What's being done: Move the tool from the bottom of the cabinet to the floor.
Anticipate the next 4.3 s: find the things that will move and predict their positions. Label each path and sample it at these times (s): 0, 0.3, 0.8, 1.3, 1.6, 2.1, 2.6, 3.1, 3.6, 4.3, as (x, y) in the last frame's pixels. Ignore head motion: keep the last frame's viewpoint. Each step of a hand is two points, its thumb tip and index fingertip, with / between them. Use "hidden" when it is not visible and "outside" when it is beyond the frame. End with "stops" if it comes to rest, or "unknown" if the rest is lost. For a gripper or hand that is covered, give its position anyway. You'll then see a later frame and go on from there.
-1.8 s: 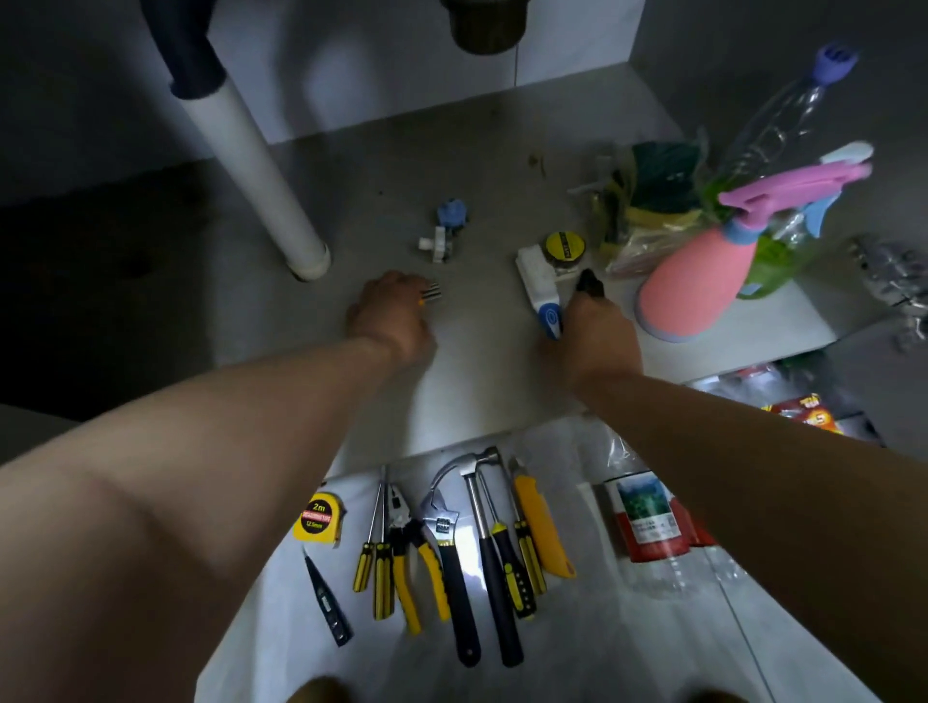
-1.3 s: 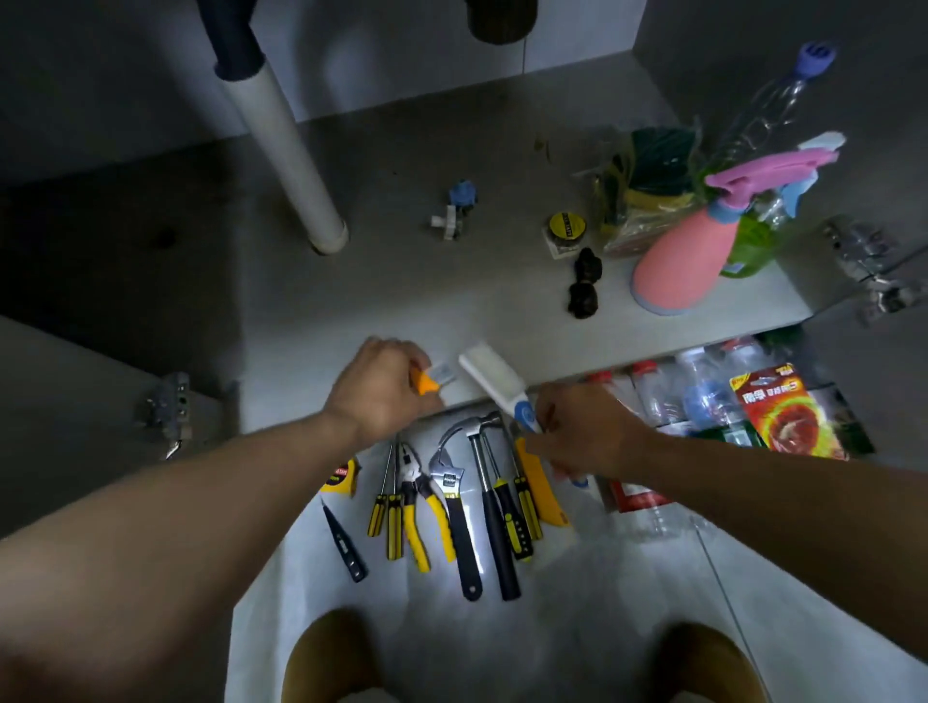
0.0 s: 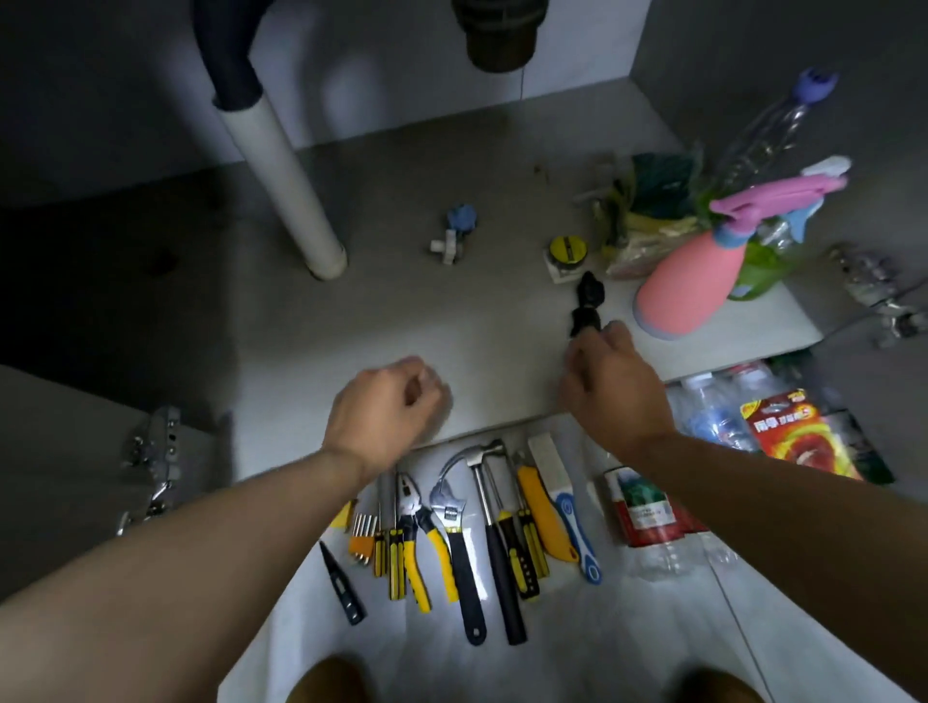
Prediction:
small white valve: (447, 246) (451, 238) (438, 347) (332, 526) (300, 538) (301, 553) (310, 575) (319, 560) (328, 545) (328, 545)
black plastic fitting: (587, 303) (590, 304) (558, 384) (476, 508) (457, 523) (452, 535) stops
blue tap connector: (461, 217) (461, 217) (461, 217) (461, 217) (461, 217) (461, 217) (461, 217) (461, 217) (461, 217) (475, 294)
yellow-labelled tape roll: (567, 252) (567, 252) (567, 252) (567, 252) (567, 252) (567, 252) (567, 252) (567, 252) (568, 250) (546, 336)
left hand: (436, 385)/(427, 398) (468, 294)/(470, 233) (442, 364)/(446, 354) (341, 544)/(338, 507) (298, 548)/(306, 544) (316, 556)/(299, 550) (310, 579)/(299, 571) (373, 529)/(379, 499) (473, 294)/(483, 230) (471, 301)/(475, 286)
right hand: (574, 376)/(576, 362) (576, 336)/(577, 313) (574, 409)/(574, 398) (483, 522)/(487, 503) (474, 538)/(479, 494) (505, 536)/(503, 531) (506, 543)/(501, 538) (508, 479)/(500, 480) (553, 309)/(549, 248) (555, 349)/(545, 308)

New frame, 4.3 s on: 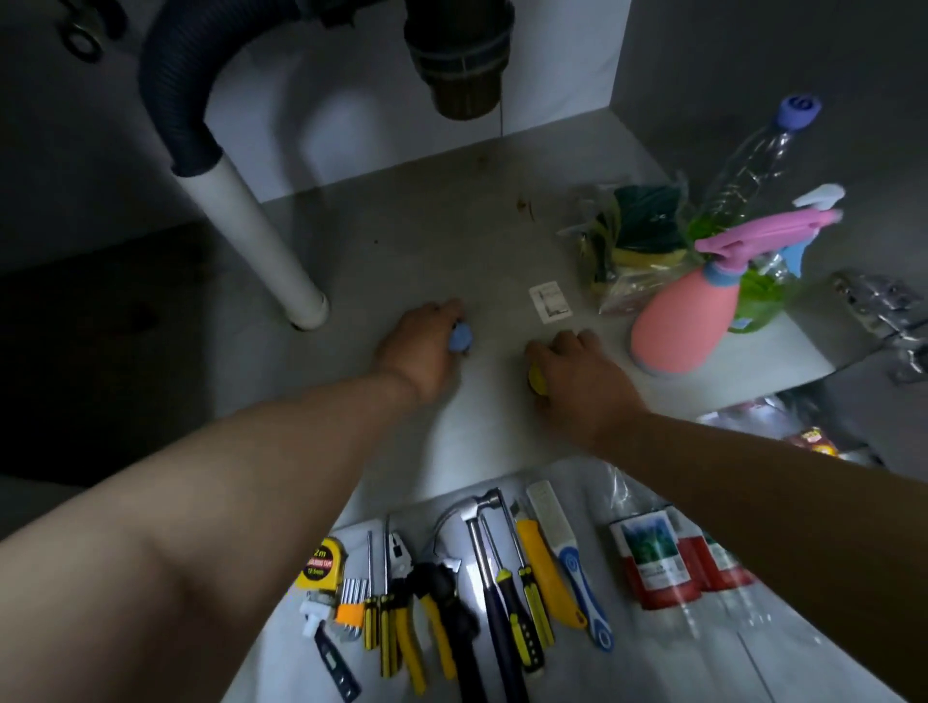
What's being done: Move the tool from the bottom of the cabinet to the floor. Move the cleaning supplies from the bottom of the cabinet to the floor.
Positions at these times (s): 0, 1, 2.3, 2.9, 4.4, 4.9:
blue tap connector: (460, 338) outside (528, 653) (603, 573) (615, 573) (615, 573)
yellow-labelled tape roll: (536, 378) (624, 670) (577, 492) stops
pink spray bottle: (689, 317) (689, 317) (689, 317) (689, 317) (629, 346) (548, 370)
left hand: (454, 346)/(458, 331) outside (549, 686)/(526, 651) (440, 686)/(438, 680) (646, 410)/(610, 314) (607, 380)/(558, 325)
right hand: (545, 394)/(533, 350) outside/(593, 640) (519, 697)/(516, 642) (613, 578)/(596, 545) (657, 322)/(671, 303) (791, 234)/(823, 217)

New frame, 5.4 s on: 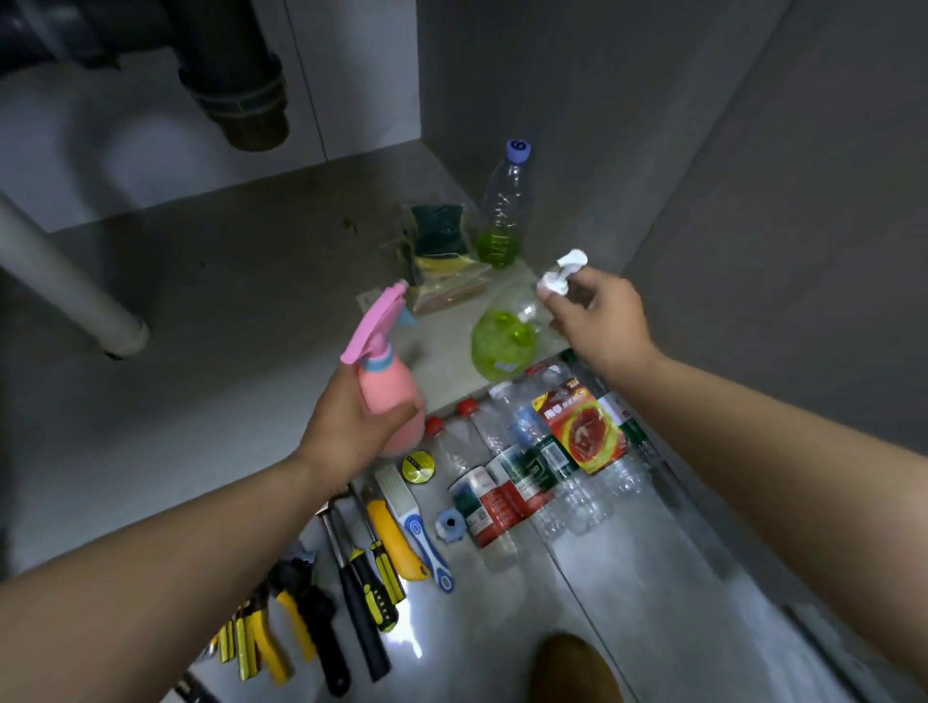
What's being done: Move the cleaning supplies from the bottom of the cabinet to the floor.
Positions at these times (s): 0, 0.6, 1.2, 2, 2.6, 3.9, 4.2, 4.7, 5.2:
pink spray bottle: (390, 397) (600, 596) (610, 562) stops
green soap pump bottle: (510, 335) (676, 588) (649, 525) stops
bag of sponges: (441, 252) (441, 252) (441, 252) (441, 252) (442, 249) (133, 549) outside outside (100, 694)
left hand: (418, 400)/(384, 351) (654, 641)/(629, 571) (626, 592)/(616, 529) (439, 385)/(448, 362) (437, 238)/(431, 249) (84, 545)/(152, 538) outside outside outside
right hand: (541, 284)/(543, 290) (730, 572)/(736, 571) (703, 555)/(702, 519) (539, 352)/(536, 333) (463, 256)/(461, 259) (154, 529)/(156, 520) outside outside/(114, 682) (166, 642)/(196, 646)

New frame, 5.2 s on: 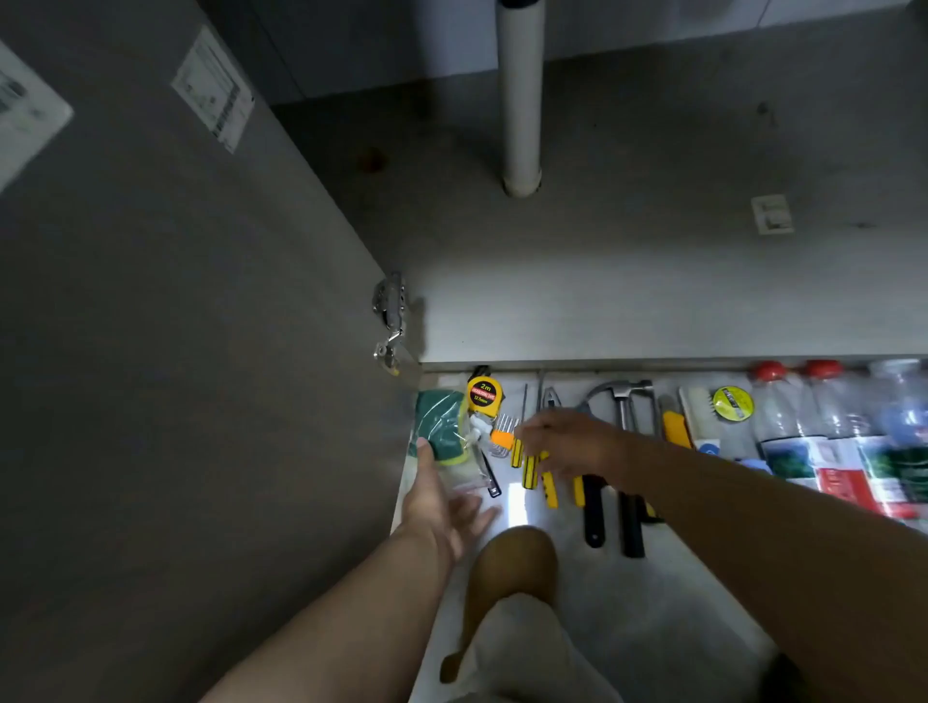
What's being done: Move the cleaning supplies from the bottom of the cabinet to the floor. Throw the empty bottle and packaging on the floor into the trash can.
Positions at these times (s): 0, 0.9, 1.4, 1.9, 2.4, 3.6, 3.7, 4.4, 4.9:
blue-capped bottle of green liquid: hidden outside outside (884, 337) outside (728, 567) stops
left hand: (432, 435)/(470, 475) (774, 304)/(757, 283) (777, 313)/(771, 272) (914, 410)/(922, 322) outside (823, 455)/(795, 423) (843, 462)/(819, 431) (885, 453)/(872, 462) outside
right hand: (517, 430)/(525, 444) outside outside outside outside (855, 582)/(846, 503) (917, 542)/(911, 480) outside outside

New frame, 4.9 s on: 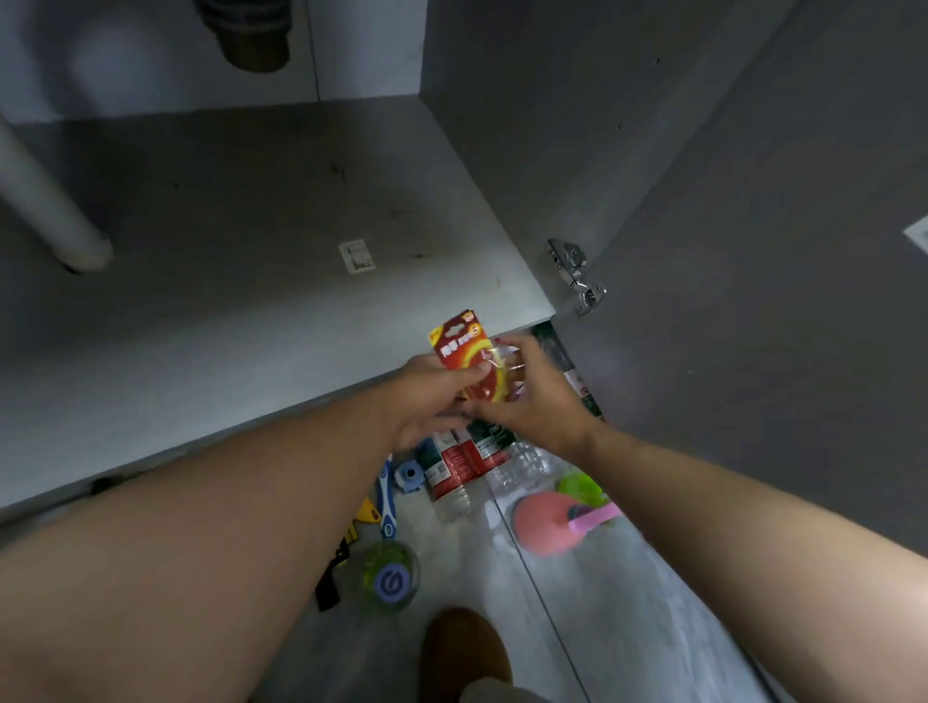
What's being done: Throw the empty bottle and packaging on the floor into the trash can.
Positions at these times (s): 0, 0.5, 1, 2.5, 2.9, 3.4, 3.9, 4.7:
red and yellow battery packaging: (476, 358) (402, 366) (440, 328) outside stops
empty green-label bottle with white cap: (503, 418) (500, 419) (511, 403) outside hidden outside outside hidden
left hand: (493, 369)/(483, 370) (416, 376)/(405, 369) (452, 342)/(449, 347) outside outside outside outside (458, 478)/(453, 466)
right hand: (463, 408)/(492, 346) (495, 421)/(523, 398) (501, 406)/(525, 407) outside outside outside outside (569, 467)/(570, 478)

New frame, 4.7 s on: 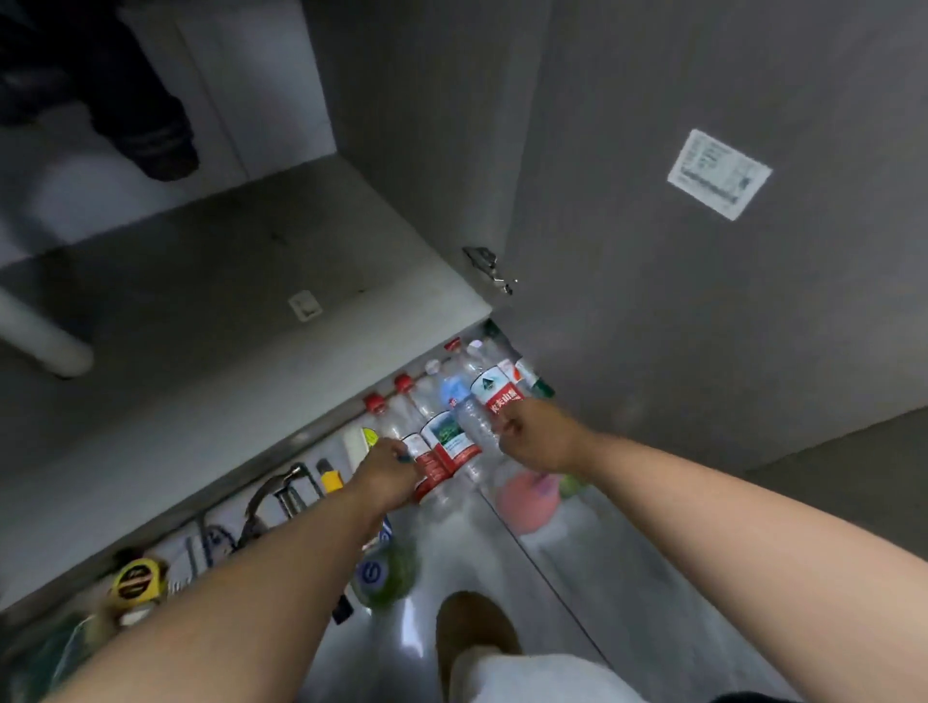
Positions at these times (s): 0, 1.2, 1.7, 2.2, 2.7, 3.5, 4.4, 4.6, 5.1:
empty red-label bottle with red cap: (420, 464) (425, 447) (446, 431) outside outside outside hidden hidden hidden
empty red-label bottle with red cap: (493, 390) (474, 403) (519, 399) outside outside outside hidden hidden hidden
left hand: (419, 472)/(415, 463) (448, 443)/(409, 452) (469, 449)/(474, 427) outside outside outside (563, 470)/(560, 463) (454, 458)/(464, 455) (466, 429)/(425, 431)
right hand: (510, 438)/(512, 448) (463, 419)/(482, 394) (504, 421)/(509, 365) outside outside outside (743, 582)/(718, 556) (575, 470)/(562, 452) (476, 418)/(491, 392)

